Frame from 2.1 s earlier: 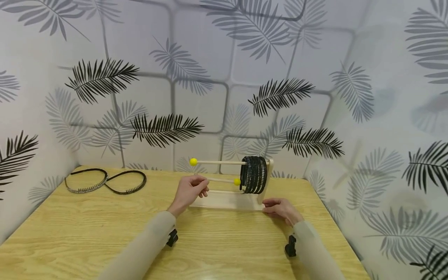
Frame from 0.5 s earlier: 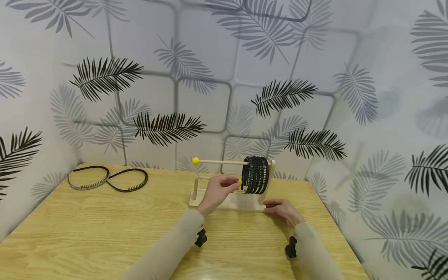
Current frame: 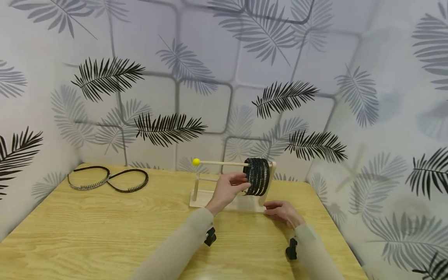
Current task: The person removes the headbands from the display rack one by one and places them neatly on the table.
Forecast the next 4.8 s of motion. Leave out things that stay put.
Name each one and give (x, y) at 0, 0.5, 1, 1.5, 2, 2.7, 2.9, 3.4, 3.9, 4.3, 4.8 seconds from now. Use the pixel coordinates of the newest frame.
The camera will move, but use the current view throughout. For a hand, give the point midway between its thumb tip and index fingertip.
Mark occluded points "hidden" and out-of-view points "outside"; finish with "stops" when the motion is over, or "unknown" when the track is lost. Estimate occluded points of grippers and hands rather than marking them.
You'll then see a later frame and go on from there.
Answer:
black toothed headband: (247, 174) (247, 174) (243, 174) (234, 173) (231, 172) (225, 172) (223, 172) (216, 171) (206, 169) (201, 170) (196, 169)
black comb-tooth headband: (252, 176) (252, 176) (247, 175) (238, 175) (235, 173) stops
left hand: (248, 176) (250, 177) (243, 177) (234, 177) (232, 175) (228, 176) (226, 175) (218, 173) (209, 168) (205, 168) (201, 169)

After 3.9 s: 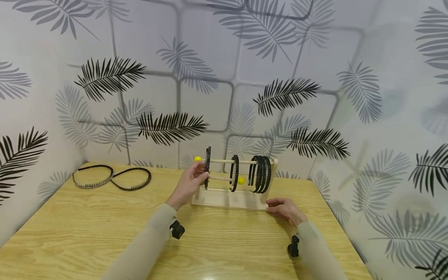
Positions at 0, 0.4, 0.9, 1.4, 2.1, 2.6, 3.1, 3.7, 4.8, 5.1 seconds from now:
black toothed headband: (208, 167) (203, 168) (198, 168) (193, 167) (185, 172) (180, 175) (174, 178) stops
left hand: (210, 166) (206, 166) (202, 167) (197, 165) (190, 175) (190, 175) (188, 178) (186, 180) (190, 180) (194, 180)

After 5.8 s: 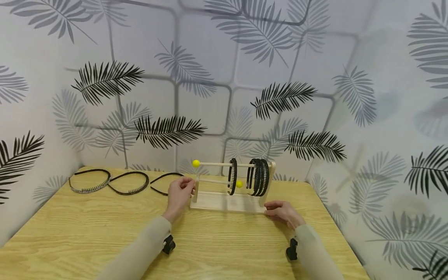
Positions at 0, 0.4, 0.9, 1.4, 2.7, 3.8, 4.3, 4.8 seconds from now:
black comb-tooth headband: (232, 177) (232, 177) (232, 177) (232, 177) (227, 176) (211, 175) (204, 175) (201, 175)
left hand: (199, 179) (210, 179) (223, 179) (233, 179) (230, 182) (215, 177) (209, 174) (205, 175)

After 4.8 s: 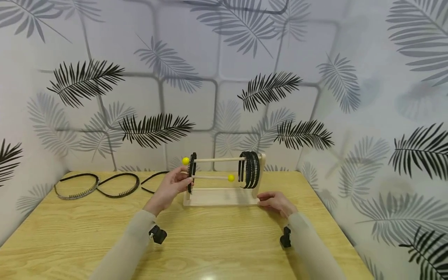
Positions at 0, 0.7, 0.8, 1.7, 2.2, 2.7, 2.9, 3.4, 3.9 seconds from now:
black comb-tooth headband: (192, 172) (189, 171) (189, 171) (174, 172) (161, 178) (153, 184) (151, 185) (146, 189) (141, 196)
left hand: (195, 172) (193, 170) (192, 169) (184, 172) (175, 180) (169, 185) (167, 186) (162, 189) (158, 198)

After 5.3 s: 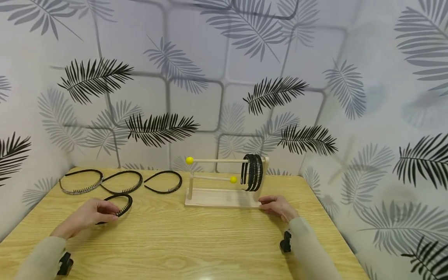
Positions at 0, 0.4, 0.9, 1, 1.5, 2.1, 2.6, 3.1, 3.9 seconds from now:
black comb-tooth headband: (112, 208) (102, 210) (87, 210) (84, 210) (72, 211) (66, 211) (63, 211) stops
left hand: (130, 208) (122, 210) (108, 212) (105, 212) (93, 214) (86, 215) (85, 213) (97, 201) (130, 199)

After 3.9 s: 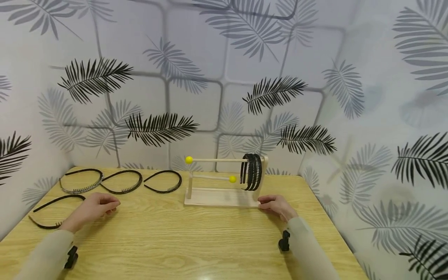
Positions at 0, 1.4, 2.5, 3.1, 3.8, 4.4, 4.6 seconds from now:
left hand: (130, 198) (164, 187) (195, 181) (208, 178) (225, 181) (237, 181) (240, 181)

